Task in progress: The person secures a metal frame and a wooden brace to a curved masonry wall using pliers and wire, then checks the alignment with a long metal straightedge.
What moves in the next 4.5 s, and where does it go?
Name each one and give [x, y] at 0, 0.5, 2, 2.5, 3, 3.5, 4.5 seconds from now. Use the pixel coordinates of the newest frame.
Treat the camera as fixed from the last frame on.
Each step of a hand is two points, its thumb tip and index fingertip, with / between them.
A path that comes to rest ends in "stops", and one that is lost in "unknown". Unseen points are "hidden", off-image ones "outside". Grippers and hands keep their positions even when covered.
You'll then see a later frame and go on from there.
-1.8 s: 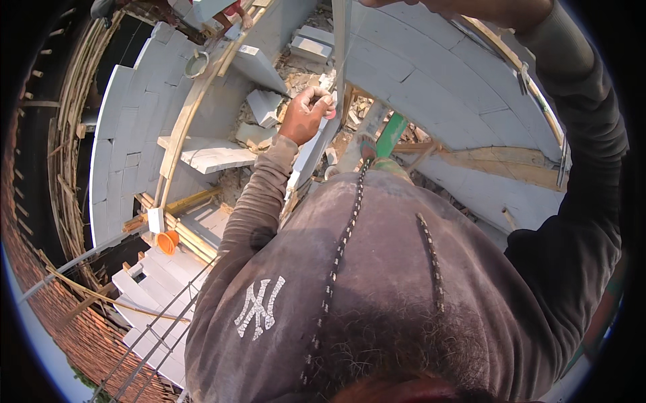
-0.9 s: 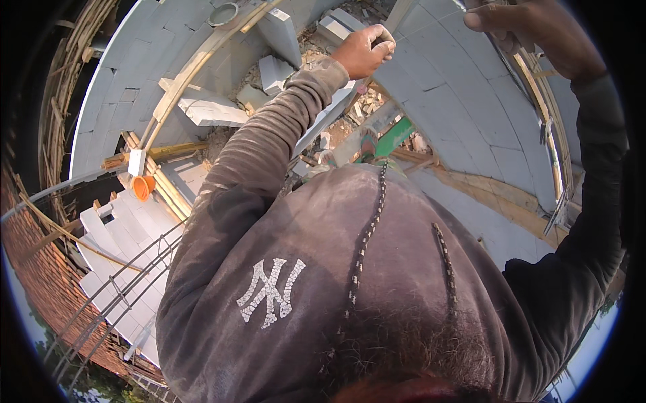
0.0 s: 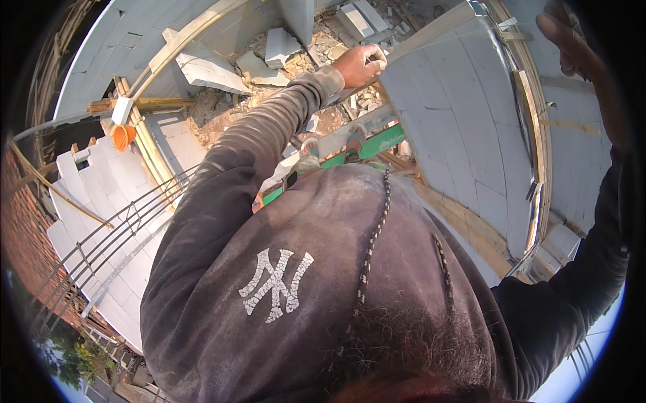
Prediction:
long metal straightedge: [424, 37] [423, 31] [407, 45] [399, 46] [399, 49] [396, 49] [402, 47]
small pliers: hidden [501, 11] [482, 1] outside outside outside outside
left hand: [383, 65]/[381, 63] [394, 61]/[392, 62] [261, 204]/[258, 202] [265, 161]/[267, 163] [259, 182]/[261, 187] [260, 175]/[264, 179] [262, 171]/[263, 173]
right hand: [544, 49]/[540, 29] [504, 36]/[496, 10] [474, 2]/outside outside [476, 6]/outside outside [481, 5]/outside

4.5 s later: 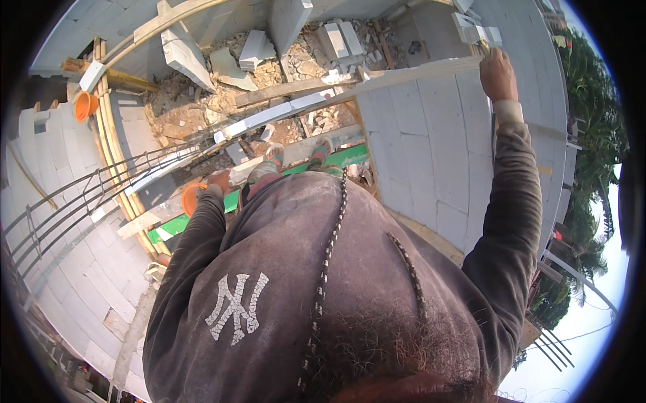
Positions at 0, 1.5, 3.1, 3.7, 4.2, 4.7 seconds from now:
long metal straightedge: [409, 76] [417, 79] [386, 79] [401, 76] stops
small pliers: [483, 48] [478, 72] hidden hidden hidden hidden
left hand: [229, 168]/[228, 170] [249, 147]/[248, 150] [187, 179]/[187, 181] [192, 179]/[197, 179] stops
right hand: [488, 60]/[493, 56] [472, 68]/[476, 55] [468, 54]/[470, 45] [470, 60]/[467, 45] [465, 61]/[457, 46] [461, 67]/[452, 51]

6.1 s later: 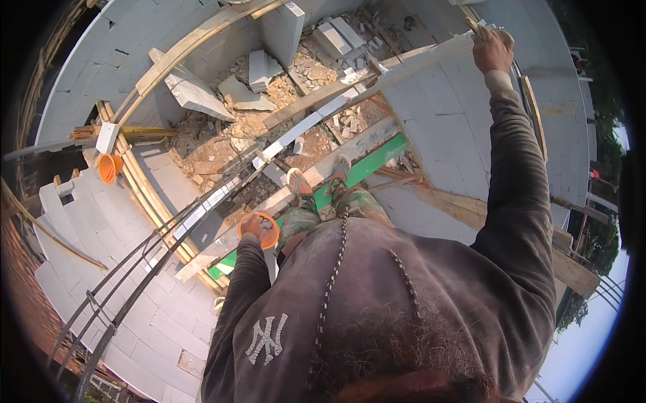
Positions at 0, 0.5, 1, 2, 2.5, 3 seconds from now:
left hand: [255, 212]/[258, 213] [268, 219]/[272, 219] [267, 218]/[270, 217] [271, 157]/[271, 156] [273, 146]/[265, 151] [289, 142]/[279, 146]

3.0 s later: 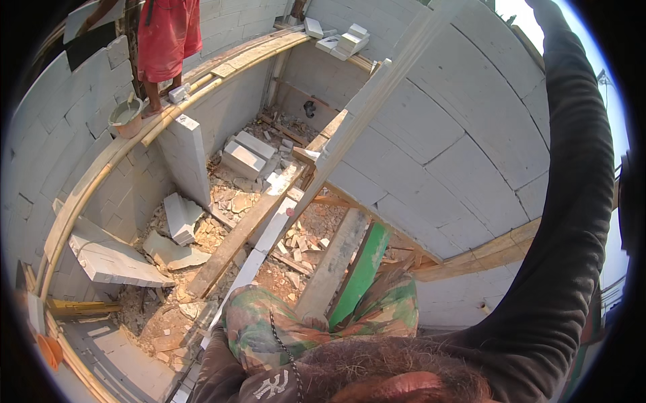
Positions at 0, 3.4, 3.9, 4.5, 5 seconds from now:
long metal straightedge: [378, 93] hidden hidden [376, 100] [397, 76]
left hand: [240, 302]/[231, 309] [359, 288]/[348, 280] [343, 287]/[331, 274] [344, 283]/[330, 272] [347, 281]/[333, 268]

